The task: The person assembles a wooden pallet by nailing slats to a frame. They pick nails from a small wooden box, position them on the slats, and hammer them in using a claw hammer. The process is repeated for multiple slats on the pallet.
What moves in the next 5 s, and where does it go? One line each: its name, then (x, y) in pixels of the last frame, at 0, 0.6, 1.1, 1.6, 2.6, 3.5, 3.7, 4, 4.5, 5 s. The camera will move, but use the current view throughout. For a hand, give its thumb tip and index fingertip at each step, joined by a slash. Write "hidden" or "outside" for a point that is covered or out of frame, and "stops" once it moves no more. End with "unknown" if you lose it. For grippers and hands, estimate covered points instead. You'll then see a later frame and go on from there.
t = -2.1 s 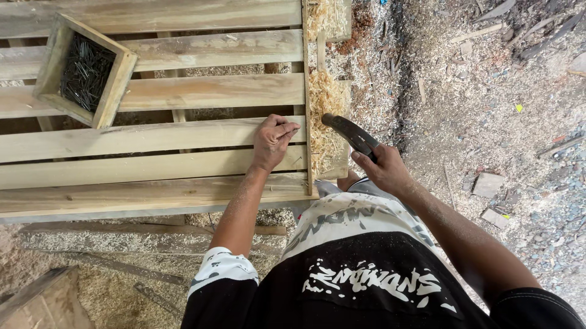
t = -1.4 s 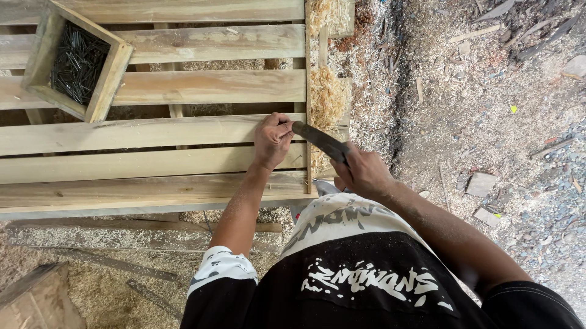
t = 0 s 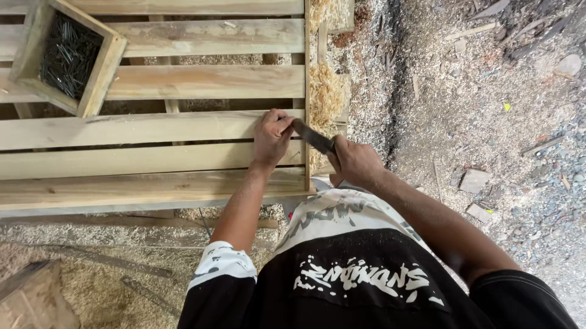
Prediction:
black claw hammer: (319, 141) (327, 135) (333, 169) (312, 148) (406, 190) (272, 34) outside outside stops
orange-tinted wooden slat: (156, 82) (156, 82) (156, 82) (156, 82) (156, 82) (156, 82) (156, 82) (156, 82) (108, 92) (145, 93)
left hand: (293, 125)/(294, 122) (293, 126)/(292, 122) (286, 127)/(286, 111) (286, 127)/(286, 113) (86, 78)/(78, 72) (138, 134)/(146, 137) (80, 110)/(97, 126) (76, 93)/(86, 108) (24, 67)/(33, 74) (115, 77)/(102, 62)
right hand: (329, 157)/(339, 154) (339, 149)/(348, 147) (332, 158)/(337, 152) (330, 155)/(338, 151) (404, 194)/(402, 204) (309, 57)/(319, 46) outside (271, 62)/(268, 44) (277, 107)/(275, 65) (248, 105)/(250, 59)

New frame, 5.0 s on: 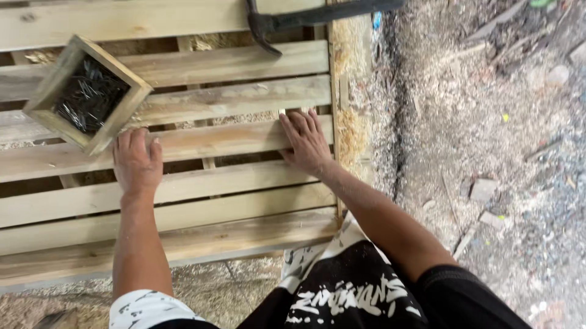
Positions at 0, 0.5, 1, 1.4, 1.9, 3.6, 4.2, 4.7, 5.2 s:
black claw hammer: (309, 16) (309, 16) (309, 16) (309, 16) (309, 16) (309, 16) (336, 33) (361, 49) (405, 147)
orange-tinted wooden slat: (174, 145) (183, 150) (178, 154) (177, 148) (182, 151) (208, 151) stops
left hand: (158, 142)/(146, 129) (178, 160)/(149, 139) (186, 171)/(147, 138) (188, 169)/(148, 136) (189, 172)/(150, 139) (326, 139)/(327, 136) (328, 137)/(329, 135) (331, 135)/(331, 132) (333, 138)/(334, 134)
right hand: (282, 154)/(283, 114) (283, 154)/(282, 120) (298, 139)/(285, 125) (300, 136)/(286, 122) (300, 139)/(288, 124) (334, 120)/(343, 106) unknown

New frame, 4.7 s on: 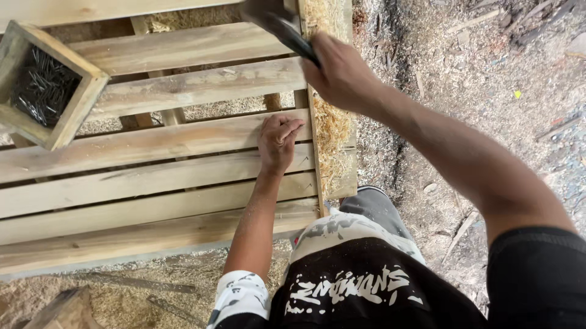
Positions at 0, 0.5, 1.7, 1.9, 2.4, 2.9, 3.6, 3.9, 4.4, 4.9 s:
black claw hammer: (288, 35) (356, 143) (339, 166) (331, 150) (327, 138) (325, 145) (436, 168) (468, 159) (441, 200) (420, 193)
few steel nails: hidden hidden hidden hidden hidden hidden hidden hidden (47, 96) (28, 87)
left hand: (303, 125)/(302, 121) (305, 127)/(305, 123) (303, 126)/(304, 124) (300, 127)/(302, 123) (294, 125)/(293, 120) (294, 123)/(292, 117) (293, 130)/(295, 120) (166, 110)/(170, 112) (54, 98)/(45, 94) (33, 82)/(34, 82)
right hand: (304, 63)/(309, 57) (361, 166)/(366, 160) (348, 176)/(353, 170) (345, 163)/(351, 163) (343, 163)/(352, 164) (339, 160)/(347, 156) (416, 138)/(405, 148) (429, 154)/(427, 162) (431, 196)/(433, 205) (413, 203)/(419, 203)

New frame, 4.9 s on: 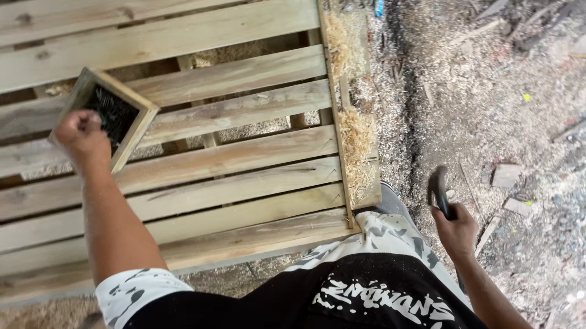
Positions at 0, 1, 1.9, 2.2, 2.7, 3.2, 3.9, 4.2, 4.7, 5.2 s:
black claw hammer: (443, 199) outside outside outside outside outside outside outside outside hidden
small wooden box of nails: (106, 117) (106, 117) (106, 117) (106, 117) (106, 117) (100, 120) (95, 40) (110, 51) stops
pale grey-streaked wooden slat: (179, 123) (140, 141) (184, 125) (183, 131) (146, 139) (140, 145) (152, 138) (104, 149) (181, 134) (198, 128)
few steel nails: (90, 121) (184, 137) hidden hidden hidden hidden hidden hidden hidden hidden
left hand: (93, 116)/(95, 116) (190, 128)/(188, 136) (212, 143)/(176, 112) (213, 145)/(179, 114) (212, 145)/(184, 117) (135, 151)/(111, 142) (109, 63)/(111, 67) (205, 113)/(187, 88) (223, 144)/(197, 112) (223, 144)/(198, 114)
right hand: (436, 209)/(441, 209) (319, 115)/(305, 79) (325, 119)/(308, 87) (324, 122)/(307, 91) (323, 124)/(310, 92) (322, 115)/(307, 91) (321, 115)/(306, 93) (325, 115)/(309, 97) (322, 111)/(309, 97) (320, 109)/(314, 98)

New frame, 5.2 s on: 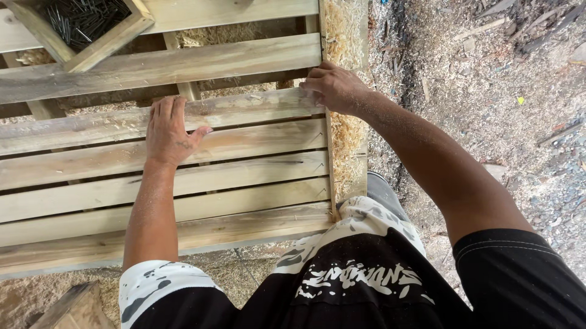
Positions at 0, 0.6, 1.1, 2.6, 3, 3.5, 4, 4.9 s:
pale grey-streaked wooden slat: (183, 115) (187, 116) (188, 114) (188, 118) (187, 118) (203, 114) (184, 118) (184, 118)
few steel nails: hidden hidden hidden hidden hidden hidden (291, 96) (316, 98)
left hand: (209, 132)/(184, 99) (210, 132)/(185, 99) (210, 132)/(184, 100) (142, 139)/(120, 110) (141, 141)/(130, 105) (192, 114)/(196, 100) (300, 96)/(301, 88) (319, 99)/(319, 98)
right hand: (312, 103)/(306, 91) (313, 102)/(304, 93) (313, 103)/(301, 88) (317, 108)/(311, 90) (316, 105)/(308, 89) (317, 101)/(307, 81) (324, 96)/(321, 61) unknown

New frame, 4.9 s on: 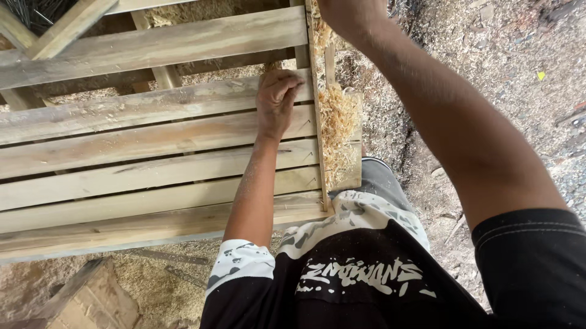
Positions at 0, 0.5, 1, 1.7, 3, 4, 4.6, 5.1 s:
black claw hammer: hidden hidden hidden (331, 102) (354, 102) (329, 91) (344, 111) (378, 121)
left hand: (302, 84)/(302, 83) (303, 82)/(304, 80) (300, 84)/(305, 81) (304, 84)/(307, 80) (297, 99)/(293, 66) stops

